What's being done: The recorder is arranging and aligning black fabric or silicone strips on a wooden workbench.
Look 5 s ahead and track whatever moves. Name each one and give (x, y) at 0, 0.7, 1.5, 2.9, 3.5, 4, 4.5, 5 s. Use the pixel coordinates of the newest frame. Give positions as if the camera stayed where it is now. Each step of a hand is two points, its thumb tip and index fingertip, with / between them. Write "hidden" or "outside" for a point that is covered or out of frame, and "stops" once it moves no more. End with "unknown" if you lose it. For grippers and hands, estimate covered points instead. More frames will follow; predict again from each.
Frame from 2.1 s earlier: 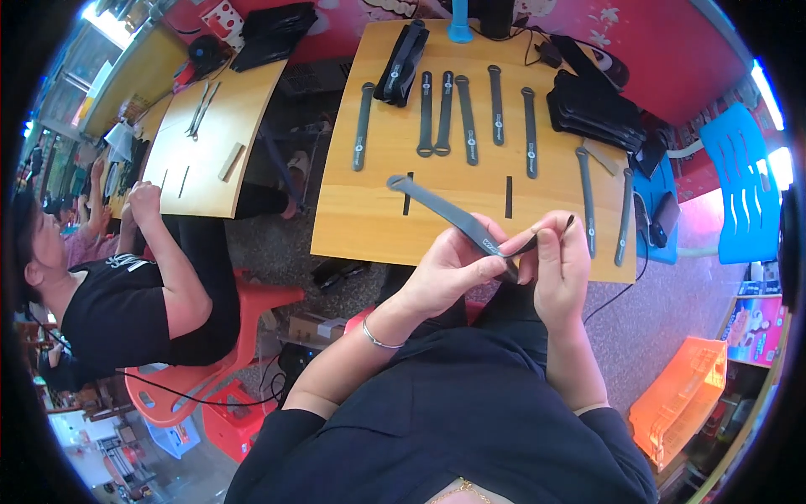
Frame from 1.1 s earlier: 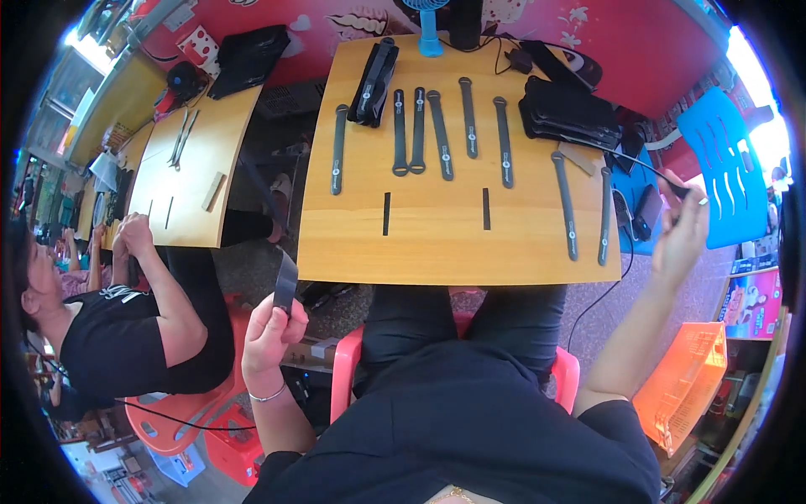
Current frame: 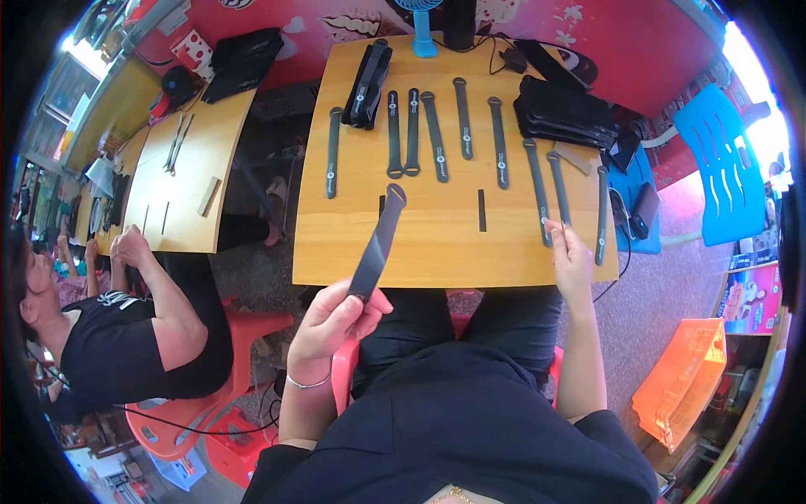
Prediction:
dark grey cable strap with logo: (379, 246) (524, 255) (529, 188) (452, 235) (426, 218) (430, 198) stops
left hand: (360, 294)/(387, 301) (488, 283)/(495, 299) (365, 182)/(362, 152) (417, 209)/(421, 204) (375, 214)/(378, 208) (374, 199)/(373, 188) stops
right hand: (562, 224)/(555, 218) (515, 223)/(471, 225) (543, 171)/(529, 171) (484, 229)/(467, 224) (494, 219)/(487, 208) (501, 193)/(498, 186) stops

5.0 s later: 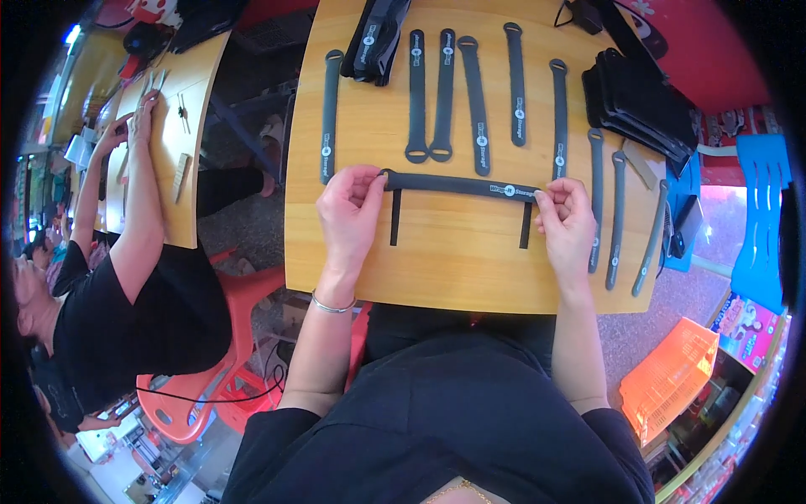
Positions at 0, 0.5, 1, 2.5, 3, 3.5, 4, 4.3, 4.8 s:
right hand: (543, 191)/(552, 184) (542, 193)/(548, 182) (542, 194)/(550, 181) (539, 196)/(546, 185) (545, 196)/(553, 179) (537, 201)/(539, 189) (538, 201)/(541, 187) (485, 220)/(483, 183) (491, 242)/(513, 192)

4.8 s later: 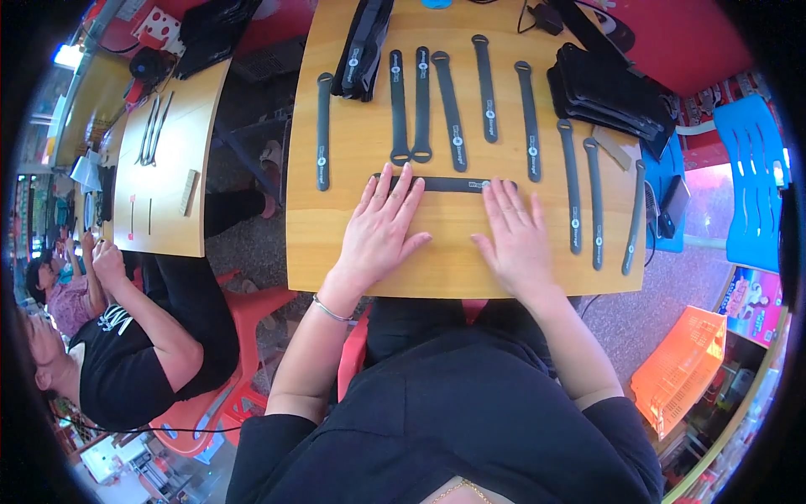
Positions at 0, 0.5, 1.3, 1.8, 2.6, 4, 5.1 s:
dark grey cable strap with logo: (573, 185) (573, 185) (537, 171) (425, 235) (438, 192) (439, 184) (442, 182)
left hand: (429, 230)/(422, 178) (431, 231)/(416, 175) (449, 228)/(443, 194) (388, 213)/(386, 205) (373, 189)/(372, 177) (373, 184)/(370, 180) (370, 183)/(368, 180)
right hand: (477, 234)/(492, 185) (568, 194)/(570, 172) (551, 214)/(560, 208) (476, 239)/(474, 228) (519, 196)/(514, 182) stops

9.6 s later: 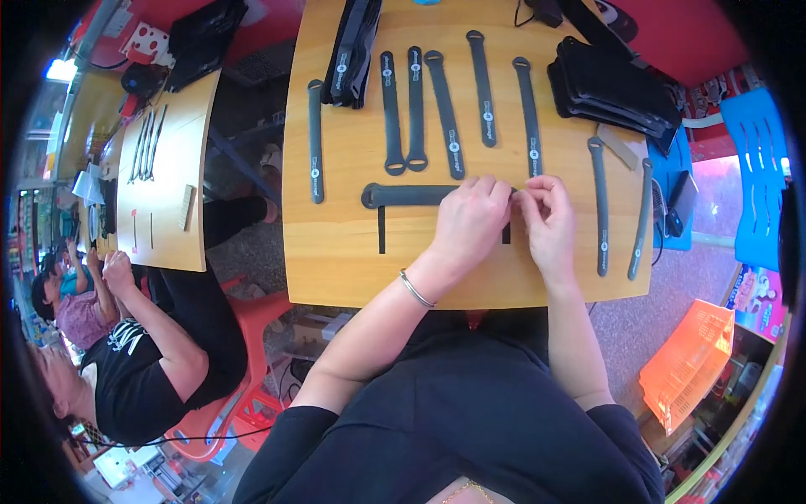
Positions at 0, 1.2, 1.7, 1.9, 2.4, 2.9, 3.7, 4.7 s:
dark grey cable strap with logo: (431, 198) (249, 257) hidden hidden hidden hidden (322, 270) (364, 265)
left hand: (507, 202)/(500, 198) (281, 230)/(273, 222) (377, 189)/(361, 182) (377, 190)/(363, 186) (377, 192)/(364, 188) unknown
right hand: (524, 192)/(531, 182) (498, 207)/(498, 186) (423, 193)/(418, 170) (420, 196)/(415, 175) (451, 214)/(445, 196) (517, 218)/(519, 191) (427, 242)/(426, 201) (462, 257)/(455, 240)

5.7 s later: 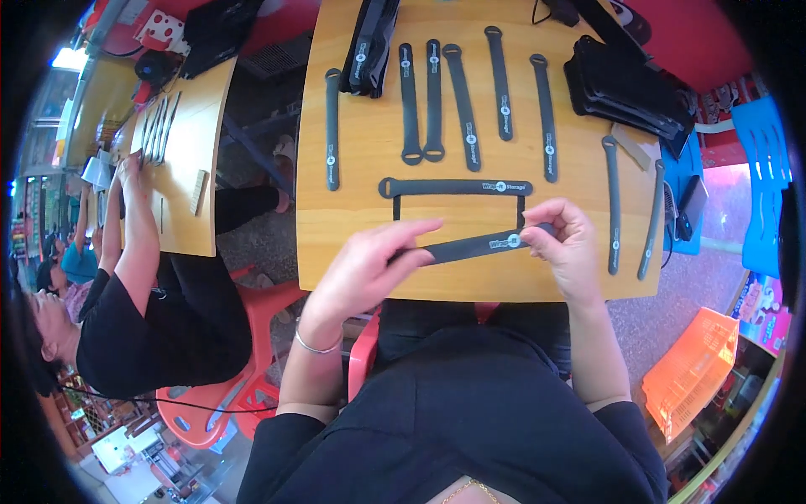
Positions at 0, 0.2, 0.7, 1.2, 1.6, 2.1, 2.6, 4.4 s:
dark grey cable strap with logo: (469, 248) (456, 234) (452, 206) (458, 196) stops
left hand: (422, 258)/(438, 220) (402, 241)/(407, 225) (381, 203)/(388, 191) (381, 196)/(383, 188) stops
right hand: (524, 227)/(532, 213) (530, 221)/(529, 206) (537, 202)/(532, 186) (546, 191)/(547, 177) (543, 190)/(552, 185) (543, 188)/(555, 188) (541, 189)/(555, 188) (534, 191)/(547, 184)

